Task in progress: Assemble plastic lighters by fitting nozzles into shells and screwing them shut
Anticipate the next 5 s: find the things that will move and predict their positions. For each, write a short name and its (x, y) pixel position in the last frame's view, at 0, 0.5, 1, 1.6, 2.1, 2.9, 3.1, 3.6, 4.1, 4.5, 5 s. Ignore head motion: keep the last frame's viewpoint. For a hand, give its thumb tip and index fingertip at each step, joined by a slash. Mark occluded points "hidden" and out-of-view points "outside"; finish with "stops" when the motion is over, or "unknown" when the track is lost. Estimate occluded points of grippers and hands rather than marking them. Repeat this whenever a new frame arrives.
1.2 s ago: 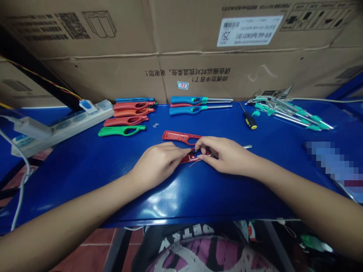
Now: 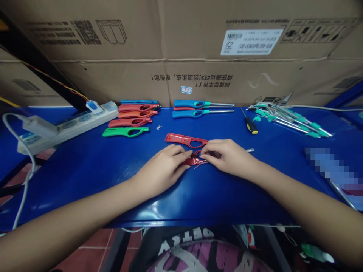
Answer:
small teal plastic trigger: hidden hidden hidden hidden hidden hidden hidden (249, 122) (231, 143) (221, 137) (203, 156)
black and yellow screwdriver: (250, 123) (250, 123) (250, 123) (250, 123) (250, 123) (250, 123) (250, 123) (251, 123) (240, 119) (230, 119) (230, 119)
left hand: (188, 165)/(195, 156) (192, 167)/(195, 162) (187, 168)/(195, 161) (186, 170)/(202, 163) (186, 168)/(200, 164) (188, 168)/(199, 164) (186, 168)/(199, 164) (188, 166)/(198, 162) (190, 163)/(197, 161) (191, 165)/(197, 156) (190, 165)/(195, 161)
right hand: (203, 155)/(202, 158) (204, 156)/(201, 158) (208, 166)/(205, 164) (208, 160)/(212, 160) (210, 162)/(209, 165) (221, 136)/(217, 139) (256, 117)/(248, 112) (254, 118)/(250, 113) (239, 143)/(228, 142) (223, 142)/(223, 142) (213, 157)/(213, 159)

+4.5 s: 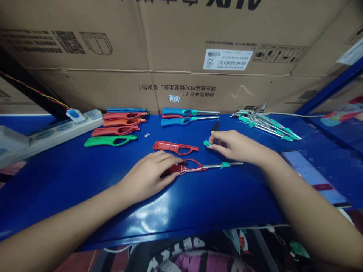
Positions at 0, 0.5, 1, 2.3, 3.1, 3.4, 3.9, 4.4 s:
red lighter shell half (base): (182, 167) (180, 169) (179, 169) (179, 174) (177, 172) (176, 169) stops
small teal plastic trigger: (207, 144) (191, 163) (186, 165) (185, 172) (185, 173) (184, 169) (184, 168) (182, 165)
left hand: (179, 173)/(185, 163) (178, 173)/(183, 169) (179, 173)/(183, 167) (183, 174)/(186, 168) (181, 175)/(186, 170) (181, 172)/(186, 164) (176, 166)/(181, 166) (176, 165)/(183, 161)
right hand: (210, 148)/(210, 148) (200, 163)/(200, 165) (193, 167)/(195, 170) (191, 174)/(186, 164) (194, 177)/(190, 171) (196, 171)/(189, 169) (198, 170)/(188, 164) (191, 171)/(187, 171)

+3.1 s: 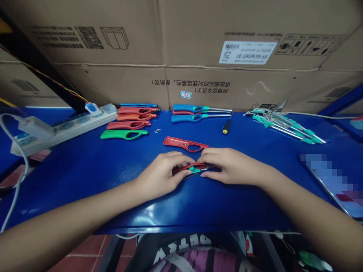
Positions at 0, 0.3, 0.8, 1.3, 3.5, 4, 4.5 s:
small teal plastic trigger: (195, 170) (194, 166) (194, 164) (193, 161) (197, 162) stops
clear lighter fuel tank: hidden hidden hidden hidden (281, 112) (266, 108) (193, 167)
left hand: (191, 171)/(196, 167) (191, 168)/(196, 161) (187, 162)/(191, 163) (187, 161)/(193, 158) (183, 170)/(192, 161) (184, 169)/(194, 159) (197, 174)/(201, 162)
right hand: (204, 174)/(199, 168) (206, 169)/(199, 166) (208, 168)/(198, 161) (201, 169)/(197, 168) (268, 124)/(280, 117) (254, 112)/(257, 110) (194, 174)/(191, 170)

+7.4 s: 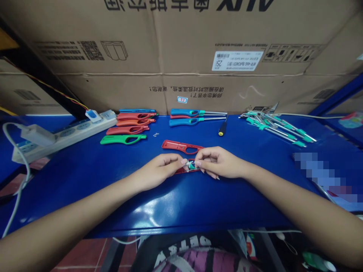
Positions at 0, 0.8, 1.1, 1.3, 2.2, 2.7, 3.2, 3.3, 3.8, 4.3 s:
left hand: (190, 160)/(184, 172) (190, 160)/(187, 172) (190, 160)/(187, 172) (191, 161)/(188, 172) (191, 161)/(189, 173) (190, 158)/(185, 171) (191, 158)/(186, 172) (191, 157)/(186, 173) (189, 156)/(189, 166) (189, 155)/(186, 168)
right hand: (194, 164)/(199, 168) (194, 165)/(196, 168) (194, 165)/(197, 169) (194, 165)/(197, 168) (191, 165)/(194, 168) (192, 160)/(195, 163) (191, 161)/(194, 162) (191, 160)/(194, 162) (191, 154)/(194, 157) (189, 158)/(193, 159)

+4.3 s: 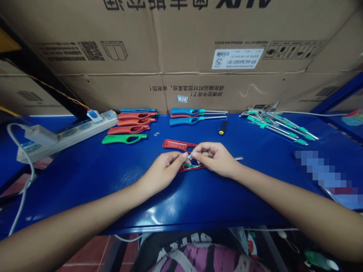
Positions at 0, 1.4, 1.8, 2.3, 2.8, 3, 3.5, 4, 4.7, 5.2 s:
metal nozzle tube with teal collar: (234, 159) hidden (237, 153) (234, 150) stops
small teal plastic trigger: (190, 165) (197, 159) (197, 159) (198, 157) stops
clear lighter fuel tank: (188, 156) (186, 162) stops
left hand: (190, 154)/(187, 167) (185, 164)/(182, 163) (182, 166)/(185, 165) stops
right hand: (189, 157)/(194, 158) (197, 156)/(198, 158) (198, 154)/(195, 154) (203, 168)/(189, 162) (204, 165)/(192, 161) (206, 166)/(194, 163) (211, 174)/(193, 164) (205, 168)/(192, 161) (208, 171)/(192, 161) (210, 159)/(198, 152)

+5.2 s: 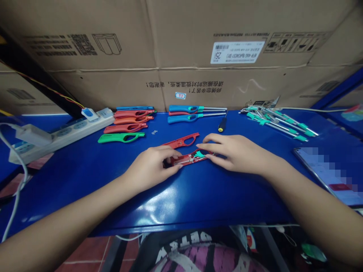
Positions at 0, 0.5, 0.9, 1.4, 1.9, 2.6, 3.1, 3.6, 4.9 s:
red lighter shell half (cover): (180, 142) (180, 142) (180, 142) (180, 142) (180, 142) (181, 142) (192, 142) (193, 135) (194, 144)
left hand: (180, 165)/(184, 159) (181, 164)/(183, 163) (181, 164)/(183, 163) (182, 164)/(183, 162) (181, 164)/(183, 163) (181, 163)/(184, 162) (179, 158)/(181, 155) (182, 165)/(186, 150) (180, 163)/(186, 153)
right hand: (209, 157)/(197, 150) (206, 156)/(202, 156) (203, 164)/(195, 162) (202, 164)/(194, 164) (203, 160)/(195, 161) (204, 150)/(194, 145) (209, 145)/(208, 145) (209, 137)/(210, 136) (209, 156)/(209, 158)

